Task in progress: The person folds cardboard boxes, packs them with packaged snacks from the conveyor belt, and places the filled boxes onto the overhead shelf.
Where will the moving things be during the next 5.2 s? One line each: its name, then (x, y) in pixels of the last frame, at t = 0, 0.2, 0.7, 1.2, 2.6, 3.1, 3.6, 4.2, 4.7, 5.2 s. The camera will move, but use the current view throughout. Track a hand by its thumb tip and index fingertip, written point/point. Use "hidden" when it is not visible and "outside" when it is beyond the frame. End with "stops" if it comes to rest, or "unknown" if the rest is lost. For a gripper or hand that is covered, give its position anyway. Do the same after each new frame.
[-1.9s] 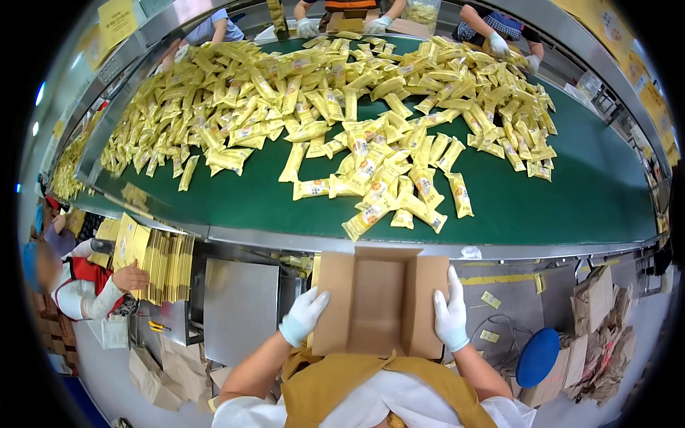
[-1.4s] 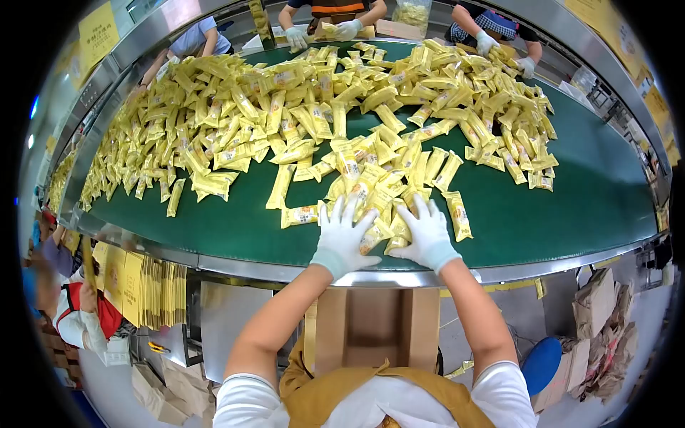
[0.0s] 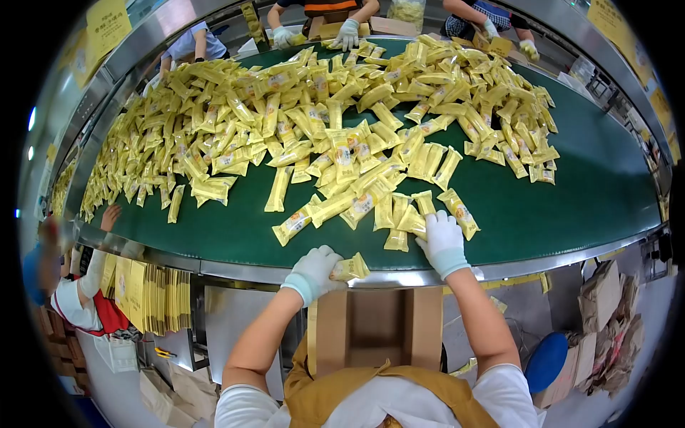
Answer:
bunch of yellow snack packets: (348, 269) (346, 251) (346, 198) (331, 242) (322, 233) (285, 236) (386, 310) (387, 305) (385, 303) (378, 305)
bunch of yellow snack packets: (422, 218) (434, 205) (426, 205) (433, 229) (442, 233) (377, 345) (364, 357) (364, 356) (377, 345) (377, 345)
left hand: (342, 284)/(339, 263) (341, 263)/(332, 251) (336, 211)/(336, 196) (338, 274)/(325, 226) (330, 262)/(303, 213) (297, 279)/(278, 231) (384, 325)/(402, 306) (393, 326)/(395, 290) (381, 340)/(384, 322) (372, 184)/(357, 155)
right hand: (417, 239)/(430, 224) (429, 222)/(445, 210) (438, 218)/(437, 207) (429, 254)/(451, 216) (438, 259)/(458, 207) (395, 362)/(373, 318) (375, 371)/(358, 342) (374, 358)/(366, 337) (394, 361)/(385, 348) (364, 204)/(371, 169)

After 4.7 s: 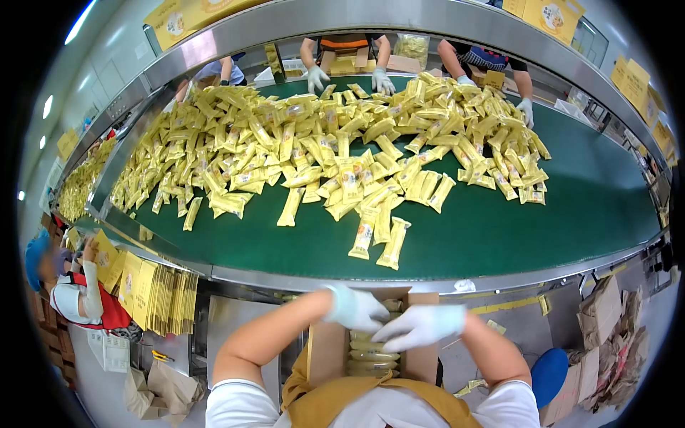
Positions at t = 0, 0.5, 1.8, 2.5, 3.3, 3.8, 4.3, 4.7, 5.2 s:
bunch of yellow snack packets: hidden hidden (351, 251) (345, 215) (296, 199) (324, 225) (329, 238) (297, 251) (384, 324)
bunch of yellow snack packets: hidden hidden (411, 227) (389, 238) (391, 224) (410, 254) (416, 251) (420, 278) (363, 360)
left hand: (377, 335)/(381, 322) (373, 204)/(361, 179) (347, 269)/(336, 253) (334, 224)/(334, 210) (308, 201)/(301, 201) (329, 248)/(313, 217) (338, 260)/(316, 215) (308, 259)/(305, 239) (385, 343)/(389, 290)
right hand: (389, 350)/(381, 341) (366, 221)/(373, 191) (404, 240)/(420, 228) (401, 244)/(401, 231) (388, 242)/(394, 213) (414, 274)/(412, 242) (414, 272)/(426, 226) (418, 308)/(432, 239) (360, 361)/(352, 340)

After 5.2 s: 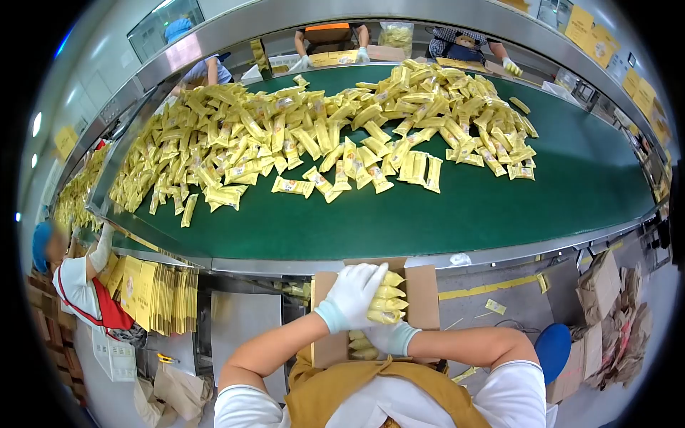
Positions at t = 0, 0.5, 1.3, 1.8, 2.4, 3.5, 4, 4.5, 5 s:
bunch of yellow snack packets: hidden hidden (327, 180) (325, 225) (331, 225) (310, 242) (346, 301) (382, 314) (385, 319)
bunch of yellow snack packets: hidden hidden (419, 171) (431, 216) (431, 207) (392, 302) (365, 338) (371, 345) (380, 345)
left hand: (386, 317)/(386, 262) (372, 319)/(390, 281) (346, 201)/(340, 179) (317, 230)/(303, 213) (324, 238)/(316, 225) (321, 261)/(297, 231) (357, 307)/(332, 281) (366, 325)/(383, 300) (381, 339)/(386, 306)
right hand: (363, 341)/(354, 320) (379, 355)/(368, 330) (402, 195)/(405, 172) (442, 223)/(449, 202) (442, 221)/(446, 211) (401, 323)/(400, 290) (376, 344)/(370, 339) (390, 358)/(387, 349) (399, 353)/(399, 350)

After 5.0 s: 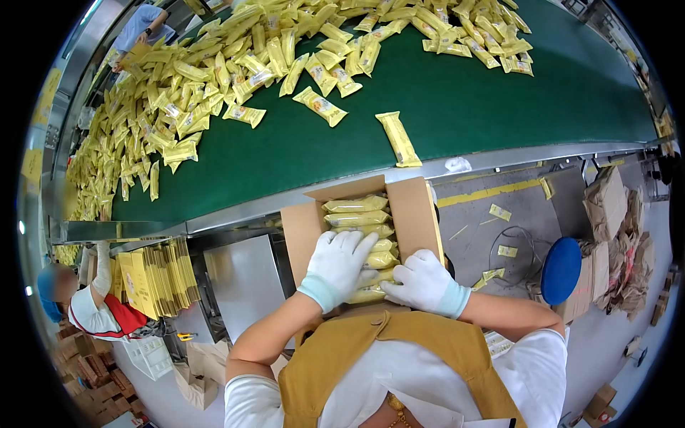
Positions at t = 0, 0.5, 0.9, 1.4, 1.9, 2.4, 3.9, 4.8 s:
open yellow cardboard box: (361, 244) (360, 245) (364, 242) (310, 141) hidden hidden hidden hidden
loose heap of yellow snack packets: hidden hidden hidden hidden hidden (320, 65) (322, 99) (312, 115)
left hand: (374, 275)/(373, 234) (385, 287)/(376, 230) (290, 249)/(288, 235) (249, 207)/(259, 173) unknown
right hand: (397, 292)/(396, 288) (364, 195)/(367, 173) (387, 193)/(384, 182) (395, 136)/(406, 153) unknown

